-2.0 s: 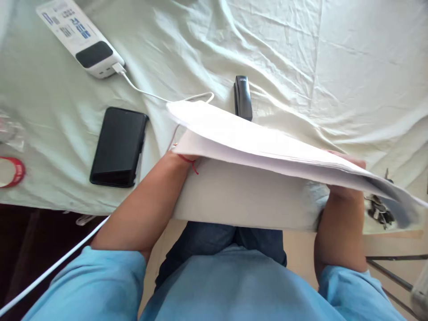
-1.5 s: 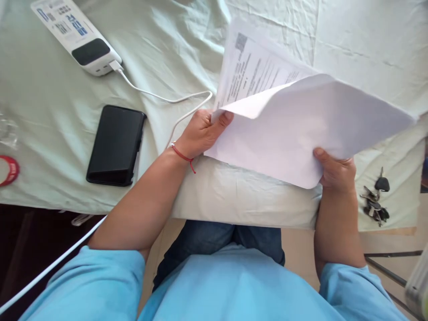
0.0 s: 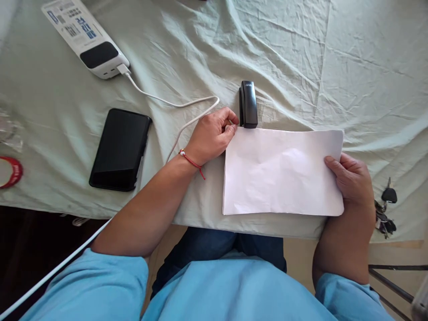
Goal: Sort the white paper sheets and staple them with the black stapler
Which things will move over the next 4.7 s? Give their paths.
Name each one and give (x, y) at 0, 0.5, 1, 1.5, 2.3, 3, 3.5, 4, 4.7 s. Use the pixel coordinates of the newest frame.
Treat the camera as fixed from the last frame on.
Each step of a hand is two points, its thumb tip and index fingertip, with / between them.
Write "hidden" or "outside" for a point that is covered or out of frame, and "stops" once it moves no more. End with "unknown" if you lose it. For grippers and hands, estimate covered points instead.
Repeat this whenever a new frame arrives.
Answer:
stack of white paper sheets: (282, 171) (289, 175) (292, 172) (295, 169) (284, 169) (286, 150) (294, 137) (303, 117) (309, 110)
black stapler: (248, 104) (248, 104) (248, 104) (248, 106) (249, 91) stops
left hand: (234, 131)/(236, 129) (234, 130)/(233, 125) (241, 129)/(255, 121) (242, 126)/(253, 127) (230, 114)/(240, 114) (245, 132)/(232, 134) (248, 137)/(230, 136) (248, 140)/(229, 141) (252, 138)/(220, 144)
right hand: (321, 156)/(319, 156) (325, 161)/(326, 158) (330, 158)/(329, 156) (332, 158)/(332, 154) (339, 155)/(334, 151) (338, 151)/(336, 150) (337, 148)/(341, 146) (346, 147)/(346, 147) (351, 145)/(348, 146)

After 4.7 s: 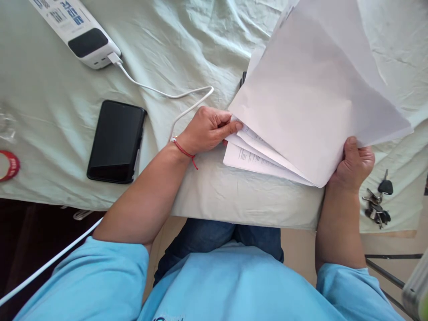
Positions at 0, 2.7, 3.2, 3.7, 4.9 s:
stack of white paper sheets: (308, 100) (298, 144) (292, 157) (289, 134) (283, 165)
left hand: (249, 129)/(217, 136) (244, 136)/(229, 138) (248, 139)/(240, 134) unknown
right hand: (350, 137)/(347, 138) (332, 160)/(351, 149) (339, 154)/(334, 145) (320, 155)/(327, 152) (327, 150)/(322, 153)

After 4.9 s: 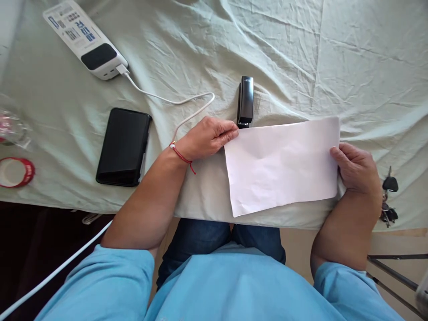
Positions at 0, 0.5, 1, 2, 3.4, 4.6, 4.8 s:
stack of white paper sheets: (284, 165) (281, 165) (289, 164) (286, 168) (286, 158) (284, 156) (283, 155)
left hand: (238, 136)/(229, 144) (230, 125)/(232, 120) (231, 119)/(247, 111) (235, 111)/(231, 123) (235, 126)/(233, 126) (242, 126)/(229, 125) (243, 125)/(228, 126)
right hand: (327, 149)/(323, 152) (323, 145)/(324, 146) (334, 146)/(333, 143) (337, 142)/(337, 140) (337, 141)/(340, 145) (334, 142)/(331, 143) (328, 142)/(327, 148)

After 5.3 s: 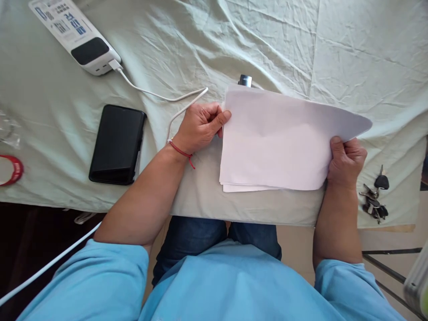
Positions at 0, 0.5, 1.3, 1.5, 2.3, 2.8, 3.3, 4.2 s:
stack of white paper sheets: (282, 141) (287, 128) (289, 130) (287, 124) (286, 120) (287, 120) (288, 118) (292, 113)
left hand: (239, 115)/(219, 129) (241, 122)/(224, 130) (244, 124)/(221, 129) (242, 115)/(219, 129) (243, 117)/(212, 129) (245, 121)/(217, 131) (241, 123)/(219, 133) (243, 132)/(237, 135)
right hand: (333, 137)/(329, 137) (338, 135)/(334, 137) (338, 134)/(333, 139) (339, 134)/(334, 135) (335, 134)/(332, 135) (335, 134)/(331, 135) (336, 134)/(332, 134) (343, 134)/(343, 130)

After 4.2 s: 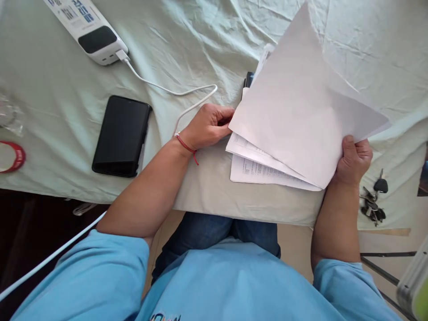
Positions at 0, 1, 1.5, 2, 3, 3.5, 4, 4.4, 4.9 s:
stack of white paper sheets: (297, 112) (289, 129) (297, 117) (296, 146) (294, 133) (294, 119) (288, 119) (277, 165) (280, 171)
left hand: (248, 129)/(241, 132) (234, 107)/(225, 129) (243, 114)/(239, 124) (244, 140)/(240, 140) (230, 99)/(234, 116) unknown
right hand: (346, 136)/(346, 132) (343, 141)/(340, 137) (327, 154)/(341, 140) (318, 162)/(345, 139) (306, 156)/(322, 147) (324, 146)/(328, 143) (334, 141)/(332, 140) (317, 153)/(321, 150) (316, 152)/(318, 157)

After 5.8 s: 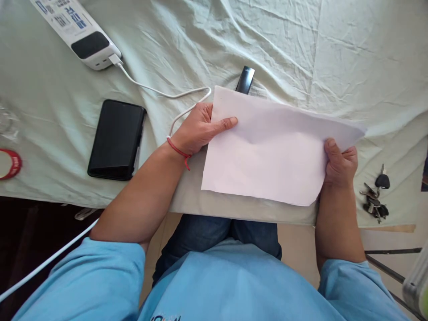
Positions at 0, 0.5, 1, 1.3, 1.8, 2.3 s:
stack of white paper sheets: (273, 150) (269, 155) (267, 168) (267, 168) (275, 157) (272, 155)
left hand: (244, 117)/(241, 118) (246, 122)/(242, 127) (239, 117)/(241, 121) (240, 125)/(240, 128) (245, 122)/(238, 118) (245, 117)/(240, 114)
right hand: (326, 139)/(327, 140) (312, 147)/(316, 145) (308, 143)/(310, 148) (314, 138)/(316, 144) (337, 136)/(335, 142) (339, 131)/(333, 148)

